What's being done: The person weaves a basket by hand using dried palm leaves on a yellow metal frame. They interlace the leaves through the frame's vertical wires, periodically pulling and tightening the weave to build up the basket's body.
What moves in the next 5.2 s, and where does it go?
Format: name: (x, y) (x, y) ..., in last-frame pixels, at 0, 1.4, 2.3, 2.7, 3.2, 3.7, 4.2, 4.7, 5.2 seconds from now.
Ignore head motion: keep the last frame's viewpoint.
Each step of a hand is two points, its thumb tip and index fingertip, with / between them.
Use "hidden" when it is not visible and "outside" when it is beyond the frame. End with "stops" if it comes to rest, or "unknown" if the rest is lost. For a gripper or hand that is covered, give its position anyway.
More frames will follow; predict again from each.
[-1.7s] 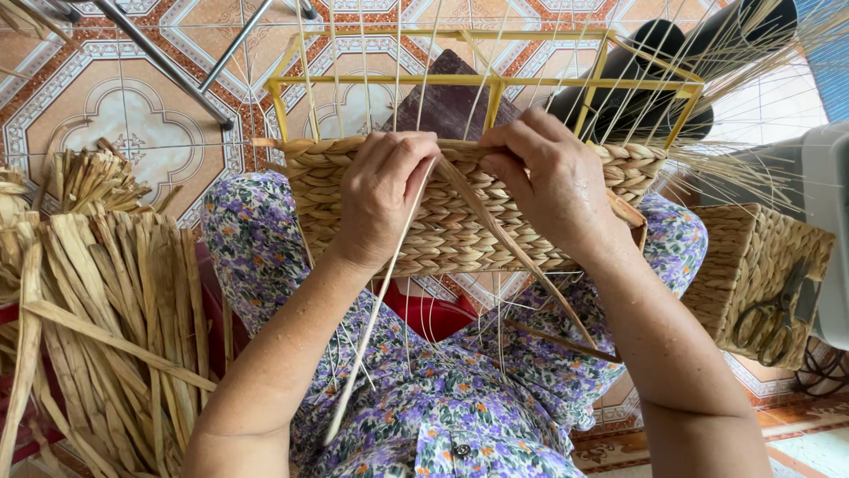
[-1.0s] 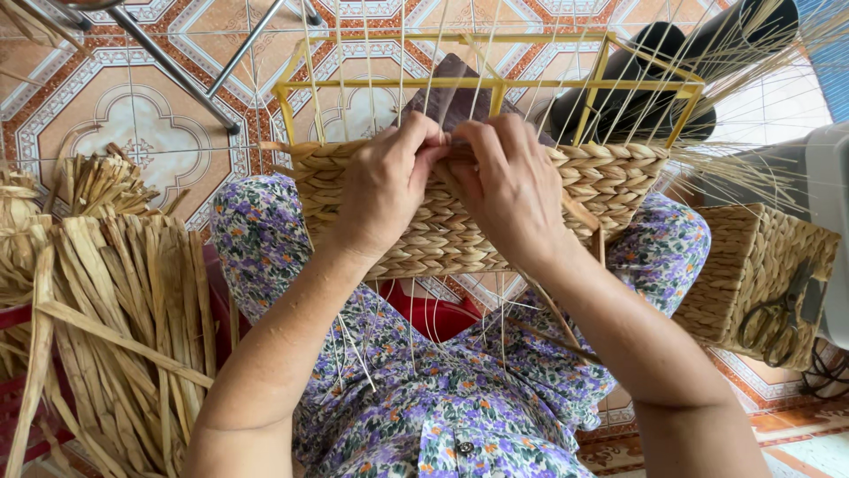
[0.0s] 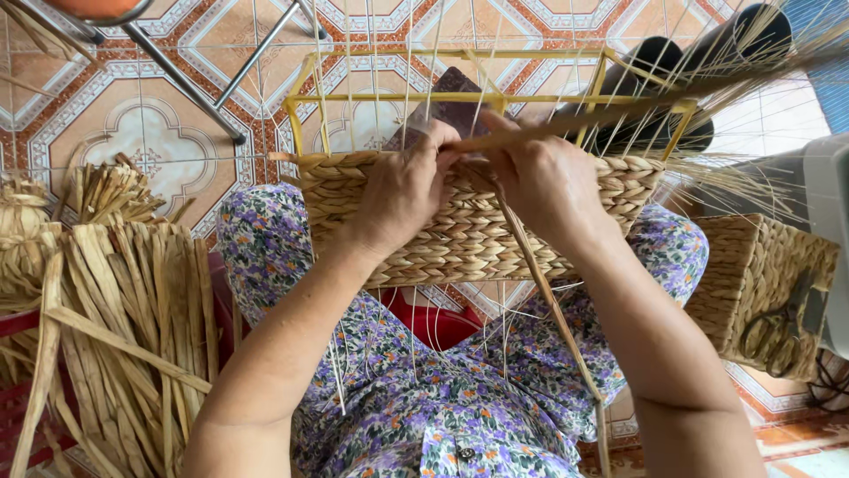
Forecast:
long dried palm leaf strip: (637, 104) (531, 181) (723, 110) outside (327, 117) (342, 88) (326, 91) (298, 77) (366, 112)
shorter dried palm leaf strip: (550, 299) (636, 330) (502, 248) (504, 277) (558, 294) (538, 291) (523, 295) (562, 287) (535, 298)
left hand: (448, 148)/(451, 140) (504, 185)/(505, 167) (483, 134)/(469, 142) (478, 164)/(465, 164) (476, 125)/(476, 132) (481, 137)/(475, 130) (474, 138)/(464, 135) (466, 143)/(472, 111) (463, 147)/(457, 140)
right hand: (499, 158)/(487, 129) (528, 196)/(517, 170) (519, 266)/(500, 251) (480, 141)/(492, 129) (504, 122)/(498, 103) (514, 116)/(517, 111) (523, 128)/(524, 129) (529, 147)/(536, 122) (565, 153)/(569, 149)

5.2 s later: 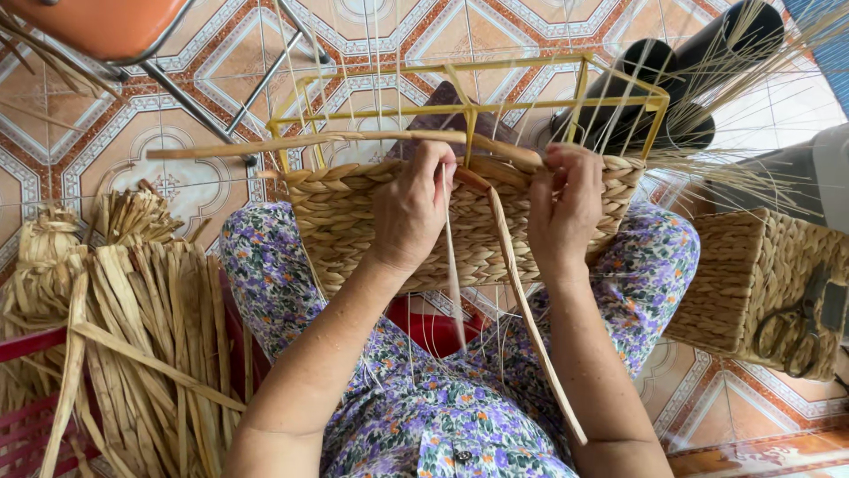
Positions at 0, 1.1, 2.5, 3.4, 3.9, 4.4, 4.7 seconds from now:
partly woven basket on yellow metal frame: (462, 194) (463, 198) (446, 196) stops
long dried palm leaf strip: (358, 135) (621, 162) (720, 292) (536, 165) (667, 147) (648, 94) (713, 174)
shorter dried palm leaf strip: (525, 308) (526, 322) (671, 100) (566, 274) (693, 202) (640, 204) (661, 258)
left hand: (451, 165)/(444, 158) (388, 141)/(391, 135) (466, 151)/(471, 145) (486, 143)/(493, 136) (507, 160)/(492, 162) (488, 157)/(489, 149) (497, 145)/(501, 147)
right hand: (551, 166)/(553, 162) (663, 175)/(662, 167) (500, 156)/(493, 128) (560, 166)/(573, 158) (521, 174)/(520, 159) (558, 122)/(549, 122) (551, 172)/(547, 158)

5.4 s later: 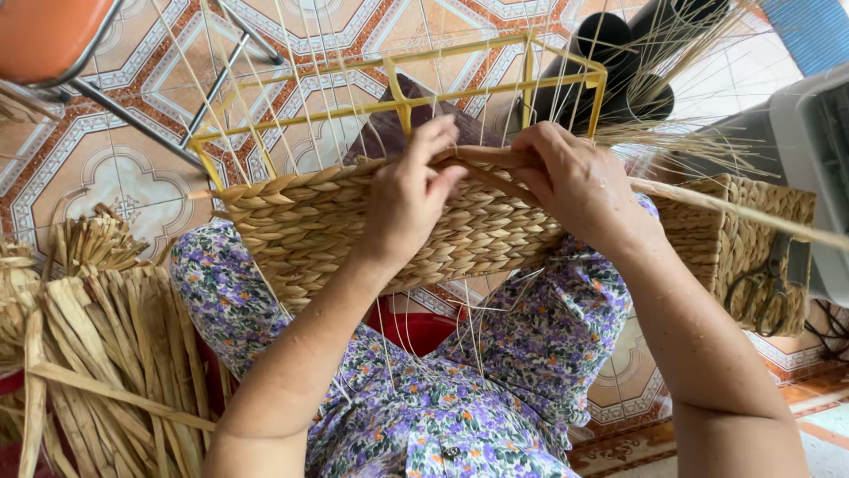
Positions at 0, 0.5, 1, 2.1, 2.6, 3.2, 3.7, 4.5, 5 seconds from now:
long dried palm leaf strip: (690, 199) (645, 227) (615, 165) (526, 157) (663, 199) (602, 122) (640, 85) (567, 170) (720, 186)
shorter dried palm leaf strip: (507, 187) (496, 248) (509, 230) (538, 183) (571, 148) (507, 173) (524, 179) (557, 209) (548, 158)
left hand: (460, 167)/(448, 132) (468, 157)/(471, 160) (462, 140)/(463, 137) (486, 161)/(505, 147) (482, 164)/(471, 141) (483, 153)/(482, 150) (505, 142)/(501, 129) (499, 143)/(497, 136) (512, 155)/(508, 148)
right hand: (520, 172)/(529, 151) (491, 172)/(498, 168) (549, 196)/(508, 185) (554, 172)/(567, 152) (547, 208)/(561, 188) (516, 149)/(519, 134) (581, 165)/(565, 167) (585, 169)/(599, 154) (565, 166)/(568, 156)

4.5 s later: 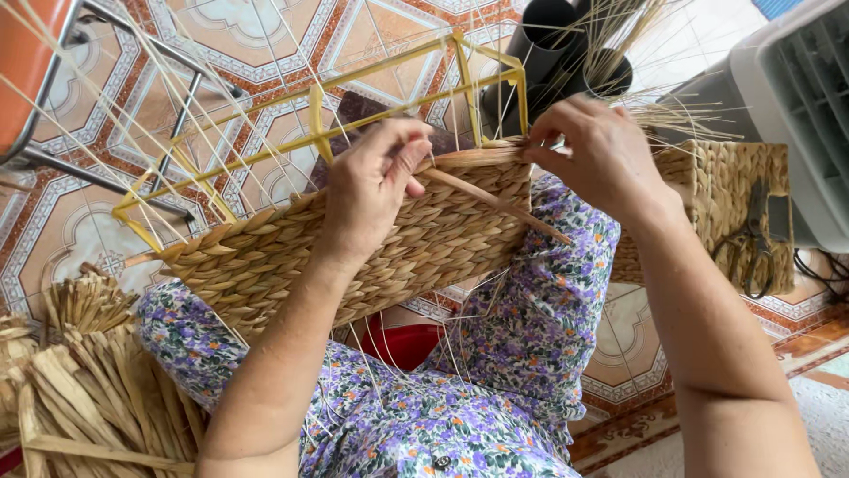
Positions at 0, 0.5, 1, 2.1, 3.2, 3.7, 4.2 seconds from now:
long dried palm leaf strip: (511, 155) (657, 150) (609, 219) (699, 132) (726, 167) (646, 125) (641, 191)
shorter dried palm leaf strip: (497, 202) (479, 151) (480, 83) (502, 156) (516, 182) (506, 158) (491, 133)
left hand: (424, 146)/(424, 137) (447, 153)/(441, 146) (430, 146)/(427, 144) (478, 176)/(473, 156) (475, 134)/(484, 132) (476, 152)/(469, 112) (472, 141)/(470, 130)
right hand: (528, 151)/(540, 133) (493, 159)/(494, 148) (463, 128)/(459, 127) (520, 172)/(523, 159) (543, 138)/(552, 121) (537, 185)/(538, 164) (496, 113)/(494, 111)

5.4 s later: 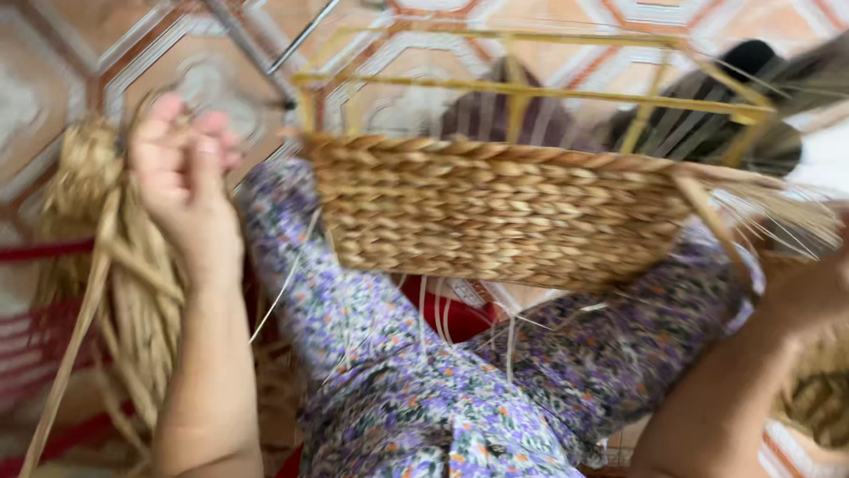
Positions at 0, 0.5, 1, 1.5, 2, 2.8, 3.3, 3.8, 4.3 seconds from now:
partly woven basket on yellow metal frame: (511, 186) (511, 186) (511, 186) (511, 186) (476, 192) stops
long dried palm leaf strip: (723, 228) (723, 228) (723, 228) (723, 228) (734, 214) (728, 215) (725, 216) hidden hidden
pale dried palm leaf strip: (143, 270) (192, 316) (196, 234) (779, 330) (779, 335) outside (837, 338) (812, 339) (830, 340)
left hand: (210, 140)/(188, 118) (150, 273)/(132, 290) (185, 217)/(213, 214) (612, 312)/(629, 286) (681, 211)/(698, 187) (653, 213)/(663, 202) (680, 198)/(693, 171) (689, 212)/(700, 202) (696, 224)/(700, 203)

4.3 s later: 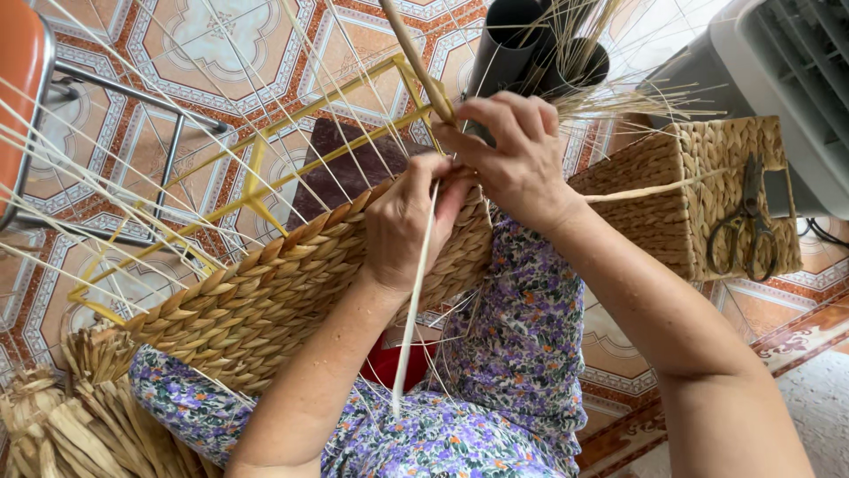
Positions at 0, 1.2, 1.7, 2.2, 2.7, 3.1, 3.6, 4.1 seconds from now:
partly woven basket on yellow metal frame: (302, 252) (307, 241) (308, 234) stops
pale dried palm leaf strip: (624, 194) (583, 190) stops
thin pale reed strand: hidden hidden hidden hidden hidden (613, 83) (625, 67) (442, 211)
left hand: (464, 174)/(445, 161) (437, 144)/(428, 119) (404, 209)/(408, 198) (395, 224)/(405, 216) (392, 227)/(403, 223) (390, 231)/(402, 225) (389, 232)/(396, 220) (407, 264)/(424, 248)
right hand: (459, 146)/(440, 127) (558, 43)/(538, 58) (642, 92)/(638, 55) (597, 89)/(597, 83) (583, 90)/(590, 83) (579, 85)/(586, 80) (660, 39)/(655, 35) (472, 286)/(459, 262)

